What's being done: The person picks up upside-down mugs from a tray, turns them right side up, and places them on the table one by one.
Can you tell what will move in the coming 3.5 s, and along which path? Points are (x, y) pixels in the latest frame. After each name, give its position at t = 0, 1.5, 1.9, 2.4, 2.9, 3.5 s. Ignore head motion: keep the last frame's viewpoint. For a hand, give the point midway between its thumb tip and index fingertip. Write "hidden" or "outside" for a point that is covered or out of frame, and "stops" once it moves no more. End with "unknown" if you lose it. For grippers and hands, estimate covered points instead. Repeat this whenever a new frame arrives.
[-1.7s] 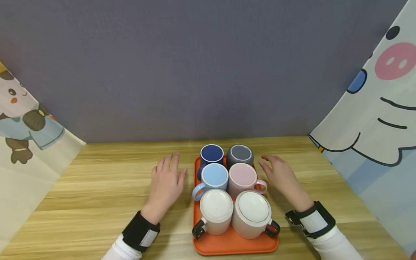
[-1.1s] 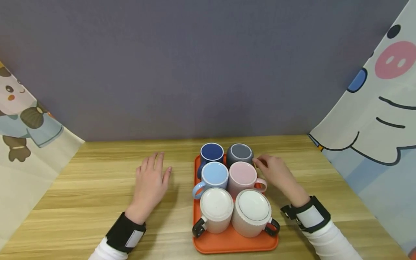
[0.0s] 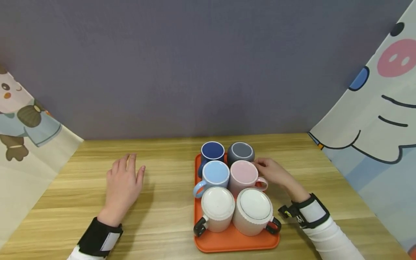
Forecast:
gray mug: (240, 152) (245, 141) (244, 136) (243, 131) (246, 127) (249, 119)
left hand: (138, 163) (154, 156) (163, 152) (177, 146) (189, 140) (201, 134)
right hand: (254, 168) (259, 151) (258, 146) (258, 141) (263, 138) (269, 131)

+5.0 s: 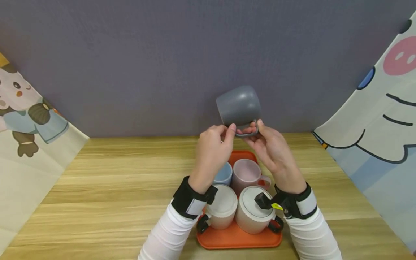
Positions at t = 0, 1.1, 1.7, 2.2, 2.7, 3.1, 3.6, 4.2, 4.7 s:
gray mug: (239, 106) (227, 109) (227, 109) (225, 107) (208, 106) (193, 112) (180, 118) (167, 124) (161, 128)
left hand: (236, 131) (226, 129) (221, 126) (218, 124) (204, 122) (194, 126) (180, 131) (166, 134) (161, 137)
right hand: (257, 124) (240, 129) (239, 131) (236, 130) (244, 122) (263, 118) (270, 124) (270, 136) (271, 146)

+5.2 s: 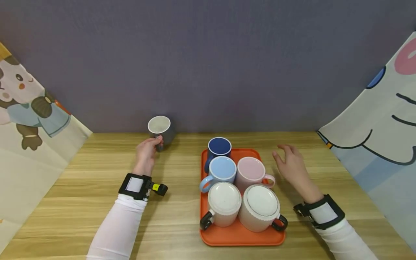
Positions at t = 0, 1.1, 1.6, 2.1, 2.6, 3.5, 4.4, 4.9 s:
left hand: (161, 137) (159, 142) (160, 141) (148, 137) (157, 133) (188, 141) (211, 158) (213, 160)
right hand: (280, 151) (288, 154) (290, 155) (291, 154) (287, 151) (273, 147) (263, 144) (257, 143)

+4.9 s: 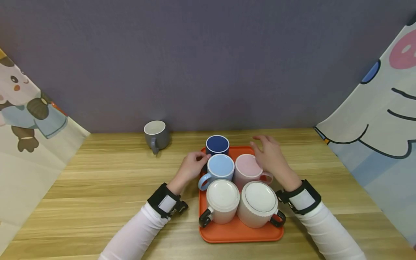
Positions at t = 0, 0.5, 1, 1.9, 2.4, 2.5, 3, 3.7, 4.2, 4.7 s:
dark blue mug: (217, 147) (217, 147) (216, 146) (211, 143) (207, 131) (207, 128) (208, 119) (213, 107) (216, 101) (224, 98)
left hand: (211, 159) (211, 159) (210, 159) (204, 153) (199, 140) (199, 138) (199, 130) (204, 120) (207, 116) (214, 114)

